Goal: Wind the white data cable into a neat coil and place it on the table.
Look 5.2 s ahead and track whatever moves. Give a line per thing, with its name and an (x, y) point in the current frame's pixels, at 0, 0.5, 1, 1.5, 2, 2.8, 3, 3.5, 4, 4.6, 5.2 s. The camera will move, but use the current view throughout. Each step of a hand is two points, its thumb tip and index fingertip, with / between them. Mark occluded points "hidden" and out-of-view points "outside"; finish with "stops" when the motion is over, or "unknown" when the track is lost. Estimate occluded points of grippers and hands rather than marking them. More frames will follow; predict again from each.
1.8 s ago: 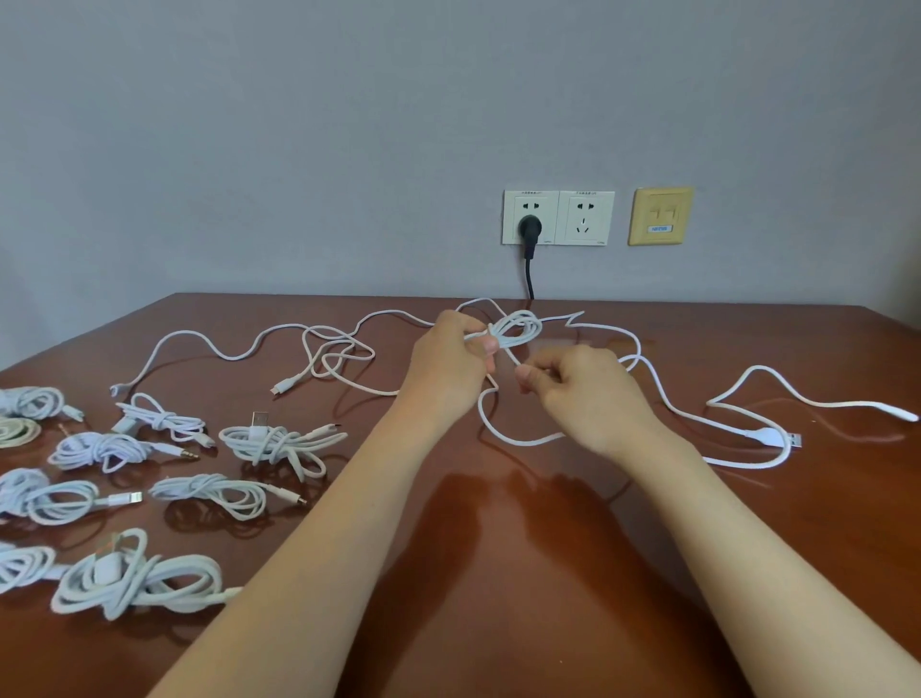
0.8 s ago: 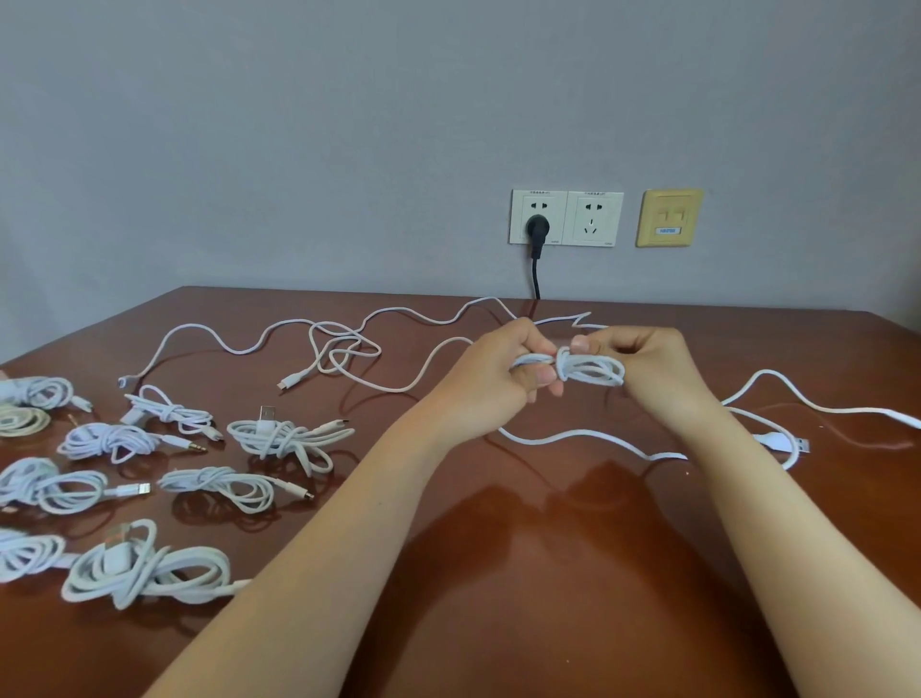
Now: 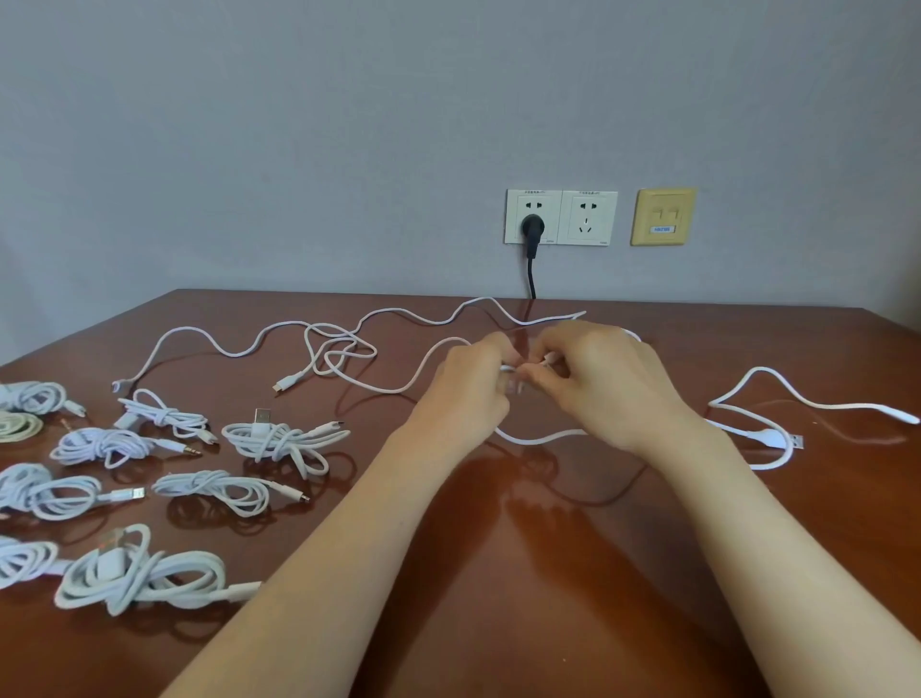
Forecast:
thin white data cable: (515, 373) (579, 382) (524, 340) (508, 353) (529, 295) (525, 307) (525, 304) (522, 306) (541, 317) (543, 330) (528, 337)
left hand: (509, 378)/(519, 371) (555, 385)/(566, 383) (515, 375)/(520, 340) (507, 383)/(536, 376) (535, 308)/(517, 268) (531, 324)/(516, 316) (520, 313)/(512, 316) (521, 318)/(530, 309) (534, 330)/(561, 313) (535, 319)/(557, 313) (518, 320)/(538, 304)
right hand: (514, 351)/(527, 359) (560, 355)/(558, 365) (543, 349)/(532, 359) (511, 359)/(517, 377) (531, 299)/(528, 337) (534, 317)/(514, 335) (533, 321)/(517, 317) (530, 323)/(523, 319) (538, 329)/(531, 330) (534, 316)/(515, 328) (526, 337)/(503, 333)

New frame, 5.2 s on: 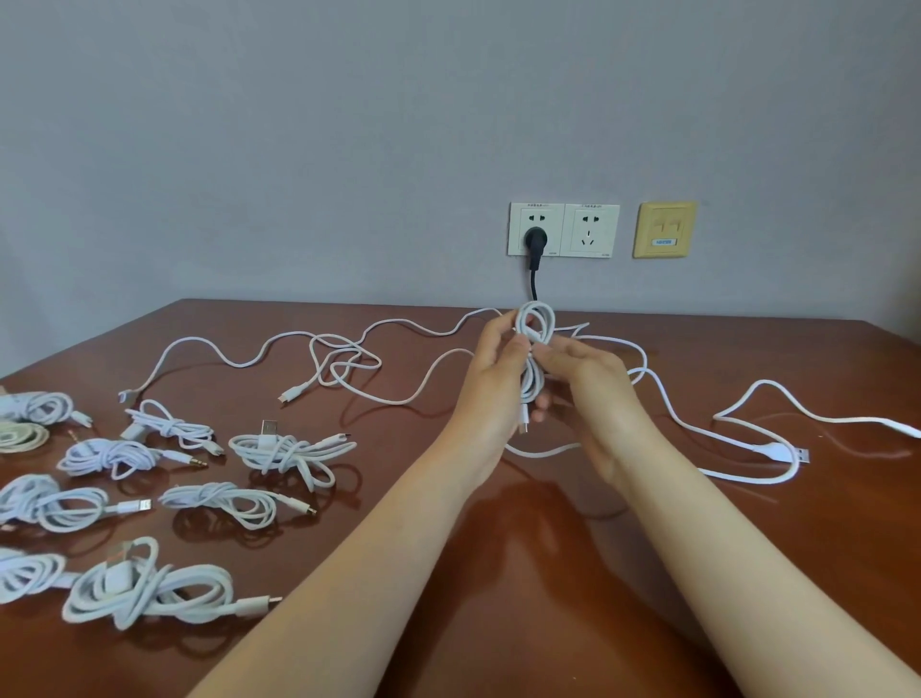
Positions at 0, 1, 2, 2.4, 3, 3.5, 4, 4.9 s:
thin white data cable: (534, 350) (547, 394) (523, 396) (533, 405) (510, 400) (493, 363) (496, 374) (522, 408)
left hand: (525, 333)/(544, 318) (521, 384)/(554, 338) (514, 352)/(513, 365) (531, 372)/(523, 379) (511, 378)/(505, 384) (486, 323)/(492, 341) (512, 364)/(502, 364) (514, 370)/(523, 377)
right hand: (532, 350)/(510, 346) (522, 356)/(523, 377) (521, 362)/(509, 382) (540, 354)/(535, 387) (510, 371)/(512, 374) (493, 380)/(503, 375) (500, 380)/(512, 392) (507, 384)/(502, 389)

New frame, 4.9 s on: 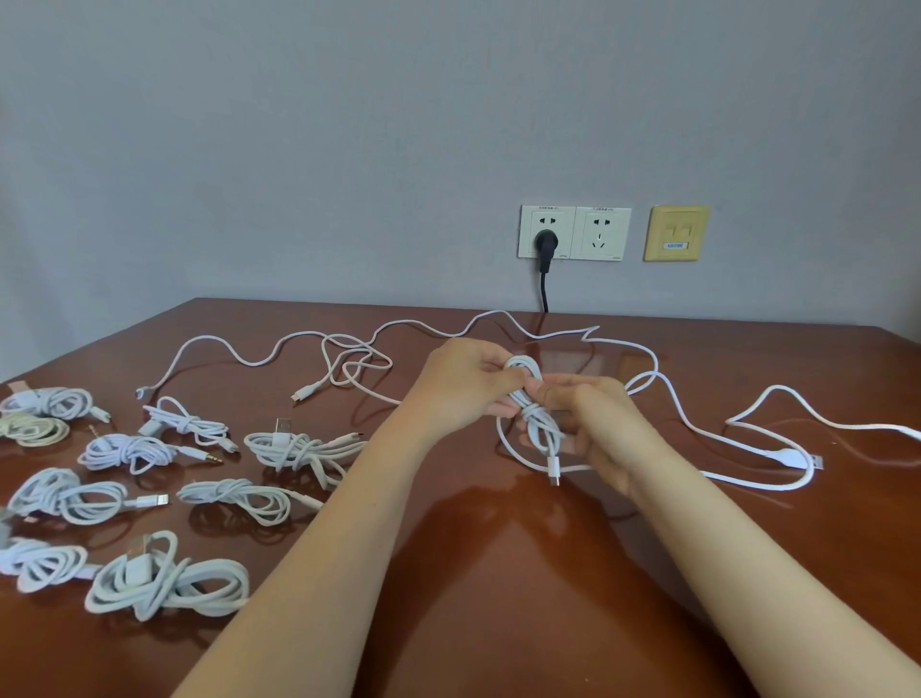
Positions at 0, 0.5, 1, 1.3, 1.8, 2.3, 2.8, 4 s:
thin white data cable: (534, 410) (543, 370) (510, 355) (515, 368) (447, 374) (375, 419) (319, 419) (319, 419)
thick white data cable: (570, 469) (570, 469) (570, 469) (570, 469) (570, 469) (570, 469) (504, 379) (507, 404)
left hand: (526, 372)/(535, 379) (523, 359)/(548, 355) (483, 340)/(507, 329) (480, 368)/(504, 319) (441, 385)/(458, 364) (341, 399)/(339, 385) (353, 388)/(361, 370) (487, 417)/(493, 426)
right hand: (518, 386)/(513, 391) (539, 359)/(541, 368) (514, 375)/(516, 363) (515, 391)/(530, 366) (484, 409)/(494, 354) (478, 429)/(445, 381) (435, 406)/(436, 384) (512, 404)/(492, 379)

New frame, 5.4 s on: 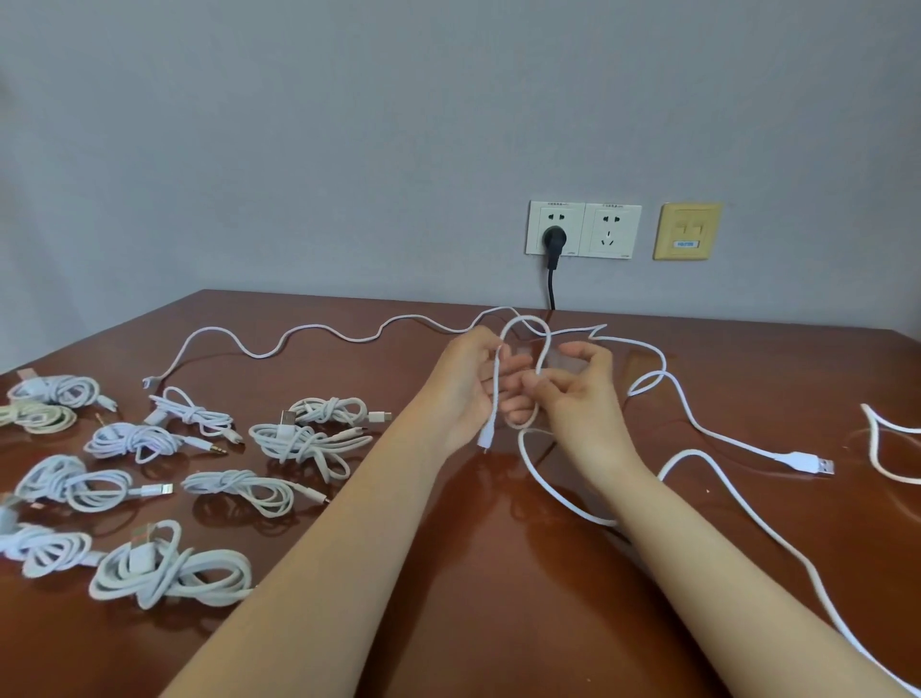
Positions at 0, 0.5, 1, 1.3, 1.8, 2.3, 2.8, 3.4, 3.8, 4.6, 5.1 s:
thick white data cable: (532, 389) (505, 389) (512, 370) (507, 359) (490, 378) (466, 383) (483, 364) (542, 406) (528, 394) (534, 382) (541, 382)
left hand: (504, 355)/(507, 363) (510, 329)/(530, 355) (493, 321)/(504, 339) (456, 306)/(466, 317) (404, 297)/(411, 309) (445, 328)/(437, 319) (493, 353)/(511, 367) (545, 398)/(559, 426) (527, 410)/(533, 424) (550, 385)/(539, 409) (566, 384)/(559, 415)
right hand: (526, 379)/(546, 349) (515, 392)/(514, 370) (514, 400)/(531, 361) (511, 392)/(518, 382) (508, 414)/(512, 403) (519, 383)/(503, 383) (513, 398)/(513, 394) (545, 405)/(561, 378) (515, 425)/(524, 375) (556, 366)/(553, 362) (560, 367)/(566, 362)

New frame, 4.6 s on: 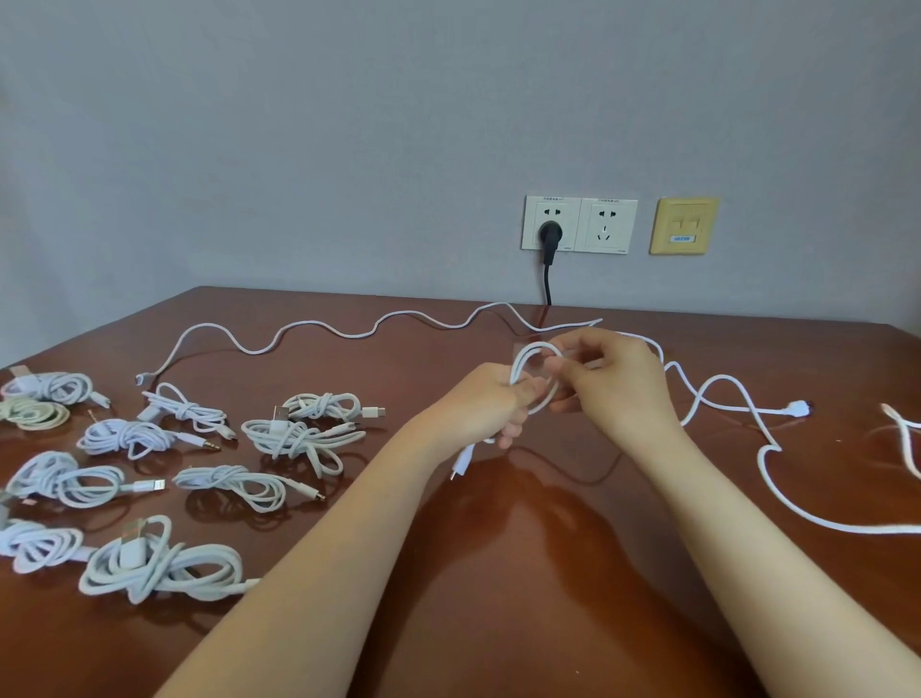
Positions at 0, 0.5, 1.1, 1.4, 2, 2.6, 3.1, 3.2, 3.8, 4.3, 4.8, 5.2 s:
thick white data cable: (528, 377) (536, 377) (486, 351) (492, 354) (472, 348) (474, 367) (521, 386) (522, 383) (507, 360) (503, 333) (535, 346) (534, 347)
left hand: (543, 379)/(532, 403) (559, 378)/(551, 409) (501, 335)/(511, 363) (507, 306)/(516, 328) (467, 293)/(487, 312) (498, 318)/(510, 341) (526, 315)/(538, 389) (525, 307)/(541, 397) (531, 335)/(526, 374) (523, 321)/(534, 350) (546, 343)/(558, 368) (550, 339)/(569, 369)
right hand: (549, 360)/(545, 357) (552, 362)/(558, 356) (500, 396)/(514, 388) (503, 387)/(512, 399) (492, 400)/(472, 390) (518, 363)/(524, 381) (533, 358)/(537, 356) (534, 357)/(540, 353) (556, 340)/(561, 345) (551, 348)/(547, 360) (545, 363)/(542, 379) (543, 361)/(540, 391)

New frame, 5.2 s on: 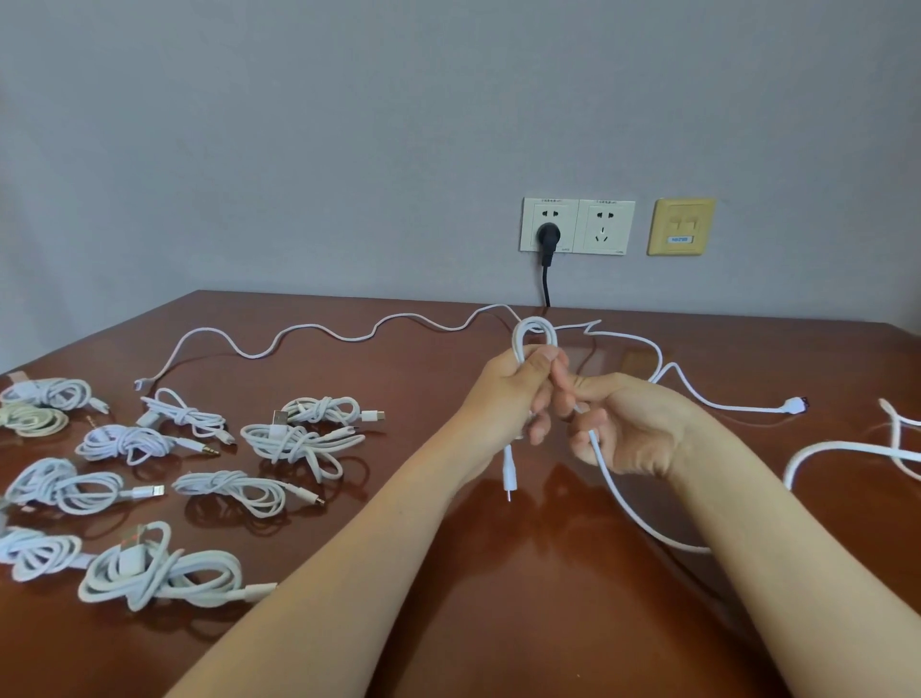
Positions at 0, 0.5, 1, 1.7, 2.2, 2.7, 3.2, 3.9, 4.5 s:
thick white data cable: (532, 350) (506, 373) (491, 366) (472, 377) (529, 394) (517, 389) (487, 389) (487, 380) (489, 335)
left hand: (548, 341)/(568, 371) (509, 320)/(523, 342) (481, 305)/(497, 332) (481, 317)/(494, 346) (539, 336)/(539, 411) (541, 334)/(531, 405) (470, 315)/(489, 362) (468, 299)/(489, 354) (489, 301)/(510, 358)
right hand: (542, 363)/(539, 394) (517, 367)/(521, 403) (480, 410)/(503, 467) (485, 411)/(522, 412) (516, 411)/(553, 376) (537, 355)/(552, 372) (501, 391)/(524, 402) (478, 426)/(527, 448) (506, 383)/(529, 417)

